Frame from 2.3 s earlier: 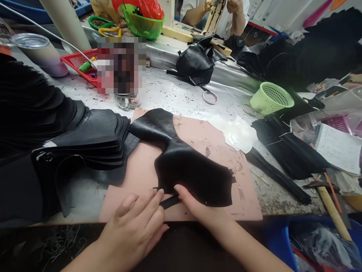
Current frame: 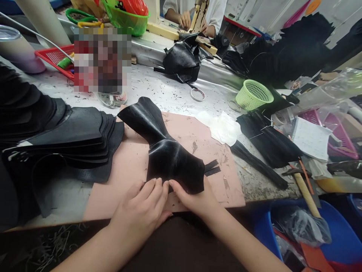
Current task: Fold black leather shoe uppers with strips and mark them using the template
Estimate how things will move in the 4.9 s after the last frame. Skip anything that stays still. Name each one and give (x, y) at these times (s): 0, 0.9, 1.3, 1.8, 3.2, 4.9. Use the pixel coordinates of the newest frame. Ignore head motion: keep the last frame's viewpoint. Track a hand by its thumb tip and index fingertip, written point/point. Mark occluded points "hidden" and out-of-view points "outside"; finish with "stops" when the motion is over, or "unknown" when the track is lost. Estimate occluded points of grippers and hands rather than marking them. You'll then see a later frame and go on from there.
black leather shoe upper: (165, 147) (148, 169) (150, 176) (151, 175) (152, 168) (150, 164)
black zipper: (173, 184) (139, 218) (141, 225) (142, 223) (145, 219) (139, 204)
left hand: (169, 203)/(168, 186) (137, 211)/(145, 199) (139, 198)/(146, 195) (139, 202)/(144, 209) (148, 200)/(145, 199) (165, 196)/(162, 200)
right hand: (174, 182)/(175, 172) (169, 196)/(166, 176) (157, 215)/(156, 201) (161, 206)/(165, 208) (164, 201)/(159, 198) (170, 193)/(169, 193)

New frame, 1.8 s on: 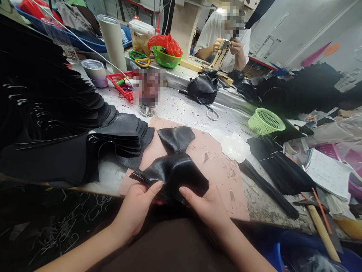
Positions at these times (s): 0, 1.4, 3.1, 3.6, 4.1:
black leather shoe upper: (175, 165) (176, 160) (174, 158) stops
black zipper: (166, 196) (167, 195) (163, 184) stops
left hand: (166, 180)/(167, 188) (171, 182)/(167, 183) (183, 182)/(180, 187) (184, 184)/(177, 176) unknown
right hand: (181, 187)/(182, 192) (183, 185)/(179, 182) (186, 182)/(184, 183) (188, 181)/(185, 184) (189, 182)/(195, 196)

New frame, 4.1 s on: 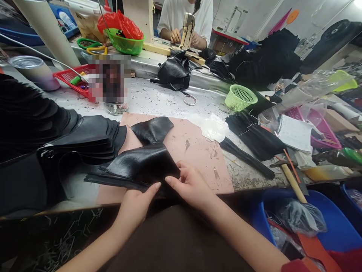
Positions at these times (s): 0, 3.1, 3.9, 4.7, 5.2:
black leather shoe upper: (147, 155) hidden (168, 143) stops
black zipper: (139, 186) hidden (187, 176) stops
right hand: (167, 177)/(174, 189) (240, 164)/(237, 160) (199, 174)/(194, 178) stops

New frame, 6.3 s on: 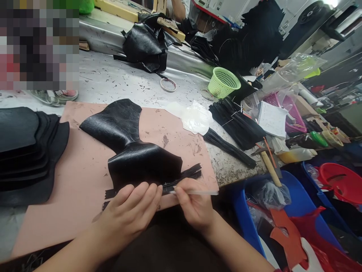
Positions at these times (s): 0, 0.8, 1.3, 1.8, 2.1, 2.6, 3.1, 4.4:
black leather shoe upper: (136, 147) (160, 160) (162, 169) (130, 194) (123, 185) (114, 187) (108, 241) hidden
black zipper: (164, 186) (182, 190) hidden hidden hidden hidden hidden hidden
narrow black strip: hidden hidden hidden hidden (165, 83) (102, 138) (107, 169) (164, 163)
left hand: (150, 202)/(163, 191) (143, 202)/(172, 189) (160, 213)/(167, 196) (86, 223)/(92, 212) (106, 148)/(103, 134) (85, 139)/(94, 132) (106, 171)/(110, 155) (125, 182)/(121, 174)
right hand: (180, 189)/(175, 196) (231, 161)/(233, 157) (209, 185)/(206, 183) unknown

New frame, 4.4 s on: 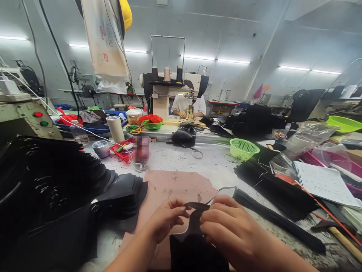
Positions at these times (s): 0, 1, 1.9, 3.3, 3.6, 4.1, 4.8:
black leather shoe upper: (191, 246) (182, 250) (181, 241) (185, 247) (181, 246) (181, 240) (190, 254)
narrow black strip: (206, 203) (177, 185) (178, 206) (181, 208) (179, 209) (179, 207) (181, 213)
left hand: (189, 209)/(185, 208) (161, 193)/(157, 188) (177, 210)/(176, 200) (179, 212)/(178, 203) (176, 214)/(177, 206) (177, 210)/(177, 205) (179, 220)/(182, 219)
right hand: (209, 230)/(204, 240) (184, 233)/(191, 237) (180, 215)/(184, 221) (184, 215)/(189, 221) (183, 217)/(187, 223) (182, 213)/(185, 216) (187, 217)/(188, 222)

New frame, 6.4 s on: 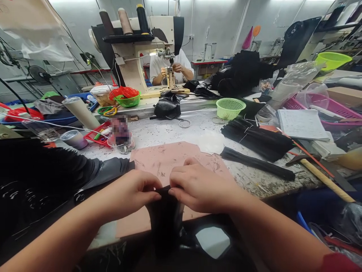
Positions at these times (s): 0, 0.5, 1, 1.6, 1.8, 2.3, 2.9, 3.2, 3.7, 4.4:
black leather shoe upper: (166, 223) (167, 225) (167, 222) (168, 220) (168, 219) (171, 218) (172, 218) (172, 214) (176, 209) (178, 207)
narrow black strip: (165, 189) (168, 189) (179, 180) (179, 171) (177, 183) (179, 181) (181, 177) (182, 174) (183, 171) (184, 170)
left hand: (159, 196)/(162, 200) (163, 200)/(171, 198) (166, 197)/(170, 201) (173, 192)/(171, 197) (171, 191)/(174, 195) (171, 186)/(179, 192) (172, 186)/(180, 187) (177, 182)/(177, 189) (178, 180)/(182, 180) (182, 182)/(192, 178)
right hand: (171, 191)/(177, 196) (173, 189)/(173, 191) (182, 194)/(181, 193) (183, 186)/(191, 192) (180, 185)/(183, 190) (183, 185)/(188, 189) (186, 179)/(191, 184) (188, 181)/(192, 182) (187, 177)/(191, 180) (188, 184)/(192, 184)

